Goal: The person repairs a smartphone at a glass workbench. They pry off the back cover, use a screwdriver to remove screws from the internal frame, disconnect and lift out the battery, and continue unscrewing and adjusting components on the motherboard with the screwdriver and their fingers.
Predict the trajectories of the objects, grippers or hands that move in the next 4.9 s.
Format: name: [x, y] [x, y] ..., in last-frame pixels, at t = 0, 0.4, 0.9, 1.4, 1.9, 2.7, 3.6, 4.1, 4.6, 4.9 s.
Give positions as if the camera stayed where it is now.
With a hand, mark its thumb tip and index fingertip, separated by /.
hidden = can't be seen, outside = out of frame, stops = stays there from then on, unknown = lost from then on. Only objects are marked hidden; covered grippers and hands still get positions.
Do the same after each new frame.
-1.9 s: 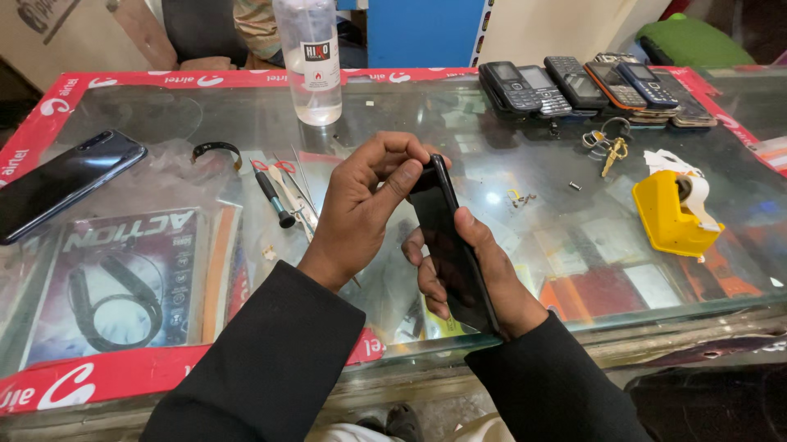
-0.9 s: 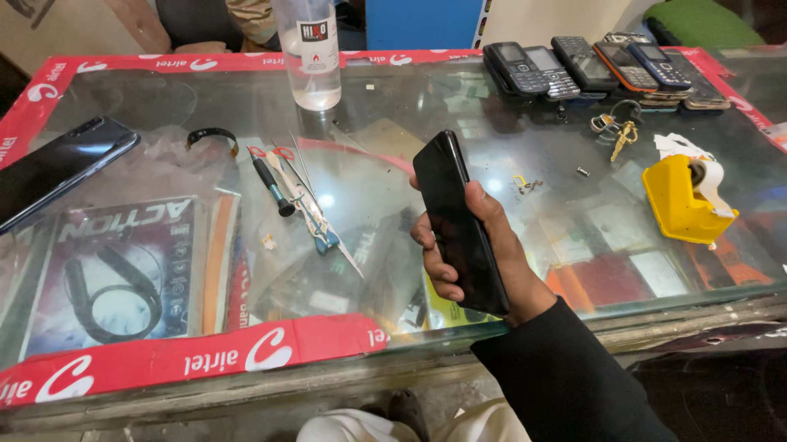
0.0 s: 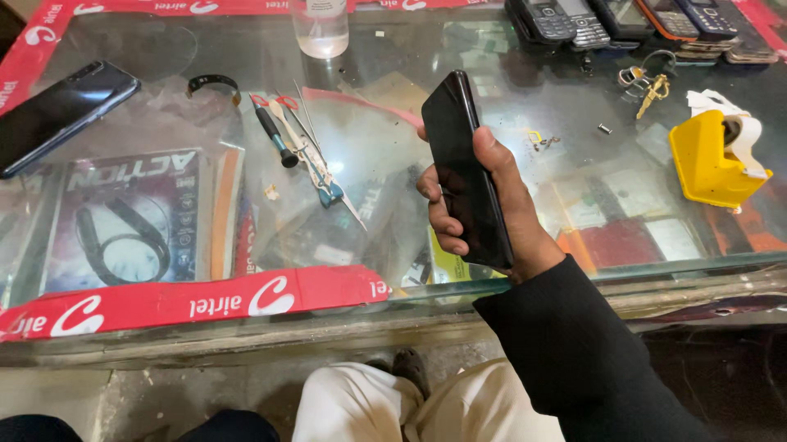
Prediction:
black smartphone: [467, 172] [465, 172] [434, 179] [452, 168] [450, 180] [446, 173] [450, 199] [459, 190] [427, 194] [424, 195]
black phone back cover: hidden hidden [434, 179] [454, 165] [451, 177] [442, 169] [419, 172] [413, 185] [341, 161] [177, 183]
left hand: [187, 356]/[175, 350] [440, 282]/[428, 239] [414, 160]/[412, 134] [468, 170]/[409, 103] [472, 232]/[418, 161] [453, 225]/[414, 175] [426, 219]/[390, 163] [403, 209]/[382, 154] [325, 192]/[324, 143] [157, 163]/[217, 160]
right hand: [493, 124]/[419, 130] [491, 133]/[423, 138] [443, 170]/[441, 130] [475, 152]/[466, 134] [490, 145]/[456, 142] [487, 142]/[452, 125] [476, 144]/[453, 131] [462, 151]/[446, 131] [455, 153]/[435, 133] [449, 155]/[428, 135]

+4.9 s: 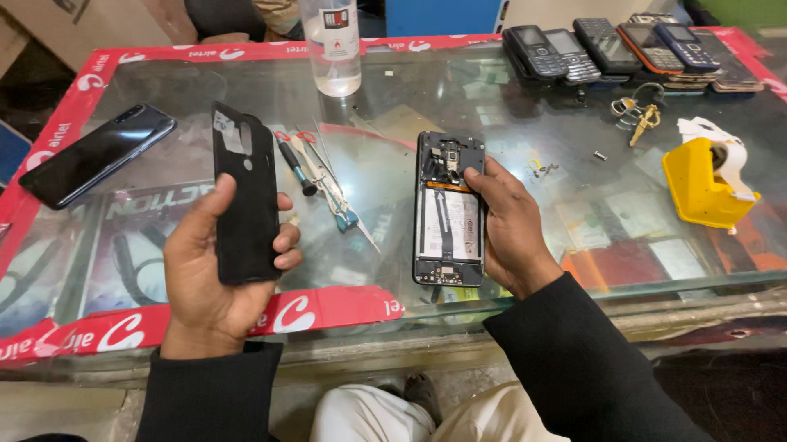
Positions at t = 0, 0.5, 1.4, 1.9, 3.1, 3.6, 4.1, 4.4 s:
black phone back cover: [246, 194] [242, 230] [260, 234] [261, 181] stops
flat silver tweezers: [350, 212] [350, 212] [350, 212] [350, 212] [384, 197] [414, 162] [502, 108] [506, 98]
black and teal screwdriver: [293, 162] [293, 162] [293, 162] [315, 190] [269, 168] stops
left hand: [211, 182]/[262, 179] [229, 226]/[201, 195] [254, 234]/[246, 221] [318, 163]/[290, 161] [397, 282]/[379, 264] [352, 266]/[340, 239] [457, 135]/[459, 125] [419, 171]/[423, 151]
right hand: [471, 172]/[449, 154] [470, 174]/[453, 144] [501, 145]/[499, 144] [545, 105]/[547, 105] [531, 101]/[530, 102] [515, 116]/[511, 113] [530, 116]/[505, 117] [509, 102]/[508, 114]

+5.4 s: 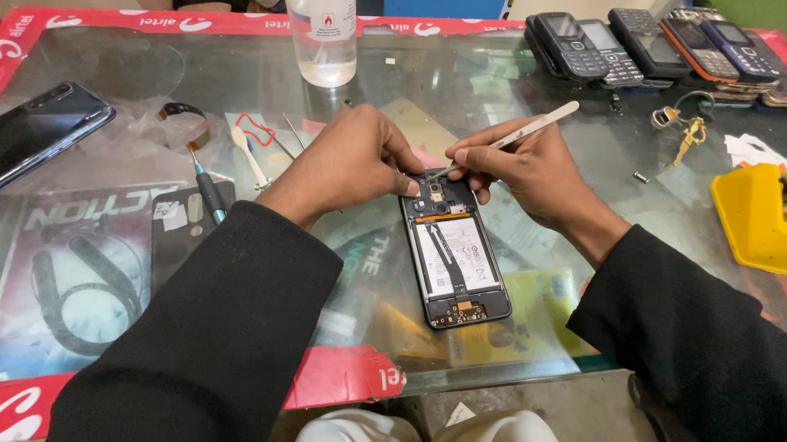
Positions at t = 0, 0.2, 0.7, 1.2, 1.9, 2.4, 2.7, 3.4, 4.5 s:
black smartphone: [455, 249] [454, 251] [449, 252] [447, 253] [442, 252] [443, 260] stops
flat silver tweezers: [507, 139] [504, 141] [526, 126] [501, 147] [503, 147] [502, 149] [499, 150] [448, 175] [421, 142]
black and teal screwdriver: [209, 193] [209, 193] [209, 193] [209, 193] [209, 193] [209, 193] [194, 183] [385, 121] [483, 148]
fingerprint sensor with flex cable: [428, 205] [428, 205] [419, 198] [426, 171] [129, 236] [183, 272] stops
left hand: [410, 189]/[413, 165] [411, 190]/[416, 167] [406, 194]/[417, 174] [402, 172]/[400, 163] [126, 204]/[136, 192] [190, 211]/[163, 191] [210, 194]/[187, 174] [383, 127]/[409, 151] [401, 152]/[405, 196]
right hand: [465, 153]/[454, 154] [464, 151]/[451, 151] [466, 145]/[456, 132] [452, 190]/[444, 155] [452, 173]/[442, 146] [453, 169]/[442, 146] [456, 158]/[443, 142] [450, 155]/[439, 131] [470, 149]/[450, 108]

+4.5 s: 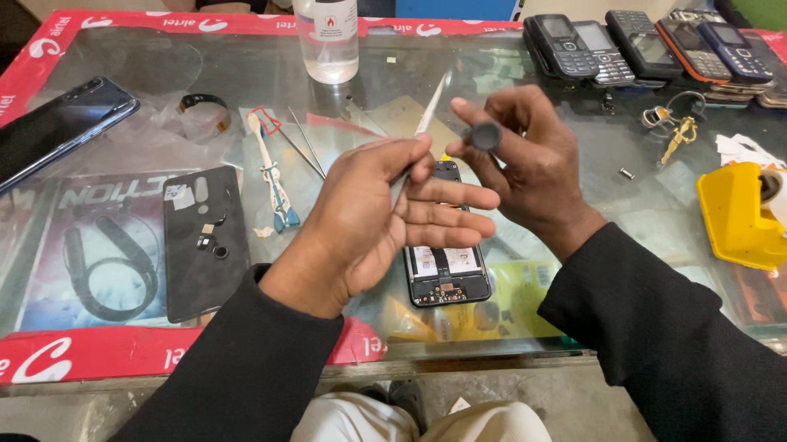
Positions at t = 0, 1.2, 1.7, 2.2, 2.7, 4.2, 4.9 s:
black smartphone: [444, 252] [423, 240] stops
flat silver tweezers: [422, 129] [337, 246] stops
black and teal screwdriver: [482, 138] [487, 107] [467, 122] [458, 129] [459, 129] [493, 102] [492, 105]
left hand: [406, 140]/[408, 180] [386, 217]/[392, 164] [398, 212]/[430, 182] [400, 209]/[432, 181] [401, 207]/[431, 177] [421, 109]/[403, 107] [192, 208]/[196, 201]
right hand: [472, 140]/[453, 100] [467, 134]/[525, 50] [451, 159]/[497, 63] [446, 170]/[486, 73] [447, 167]/[489, 73] [476, 121]/[537, 45] [478, 125]/[534, 51]

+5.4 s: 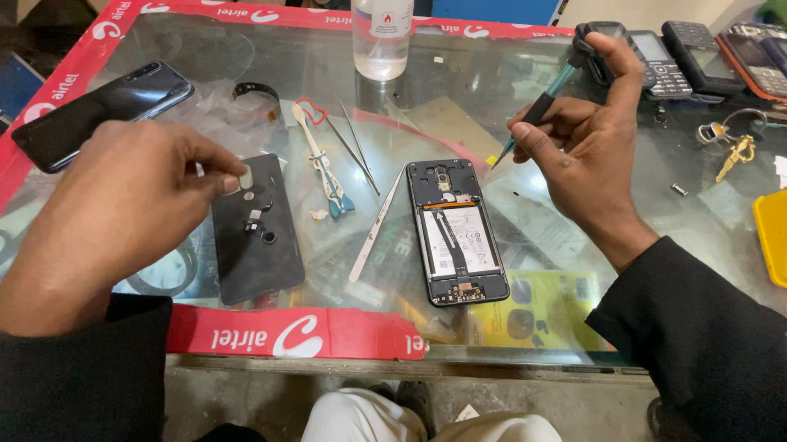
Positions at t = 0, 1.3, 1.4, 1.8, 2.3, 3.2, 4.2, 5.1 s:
black and teal screwdriver: [539, 108] [506, 136] [506, 136] [508, 134] [509, 132] [504, 131] stops
left hand: [228, 176]/[238, 159] [445, 197]/[463, 164] stops
right hand: [520, 125]/[589, 52] [485, 171]/[543, 79] [485, 169]/[542, 80] [485, 169]/[544, 79] [488, 169]/[545, 80] [492, 165]/[543, 72] [484, 172]/[539, 78] [497, 161]/[546, 66]

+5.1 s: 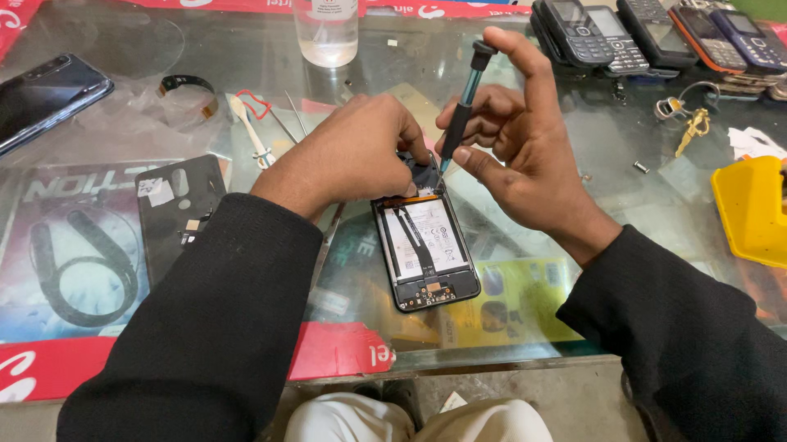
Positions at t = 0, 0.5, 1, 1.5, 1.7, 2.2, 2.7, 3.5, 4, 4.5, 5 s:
black and teal screwdriver: [460, 117] [458, 121] [462, 116] [465, 116] [463, 119] [475, 112] [468, 120] [462, 124] [459, 122] [478, 112] [489, 102]
left hand: [404, 189]/[422, 157] [407, 193]/[419, 156] [406, 191]/[420, 156] [408, 188]/[422, 155] [405, 198]/[420, 154] [409, 197]/[414, 150] [405, 188]/[418, 152] [404, 190]/[417, 154] [403, 189]/[416, 151] [416, 201]/[408, 155] [408, 192]/[404, 156]
right hand: [455, 153]/[497, 48] [446, 160]/[486, 42] [453, 154]/[497, 44] [450, 155]/[500, 50] [449, 155]/[496, 47] [458, 150]/[515, 45] [448, 160]/[502, 57] [451, 169]/[495, 57] [439, 166]/[489, 55] [454, 150]/[517, 38] [466, 133]/[541, 21]

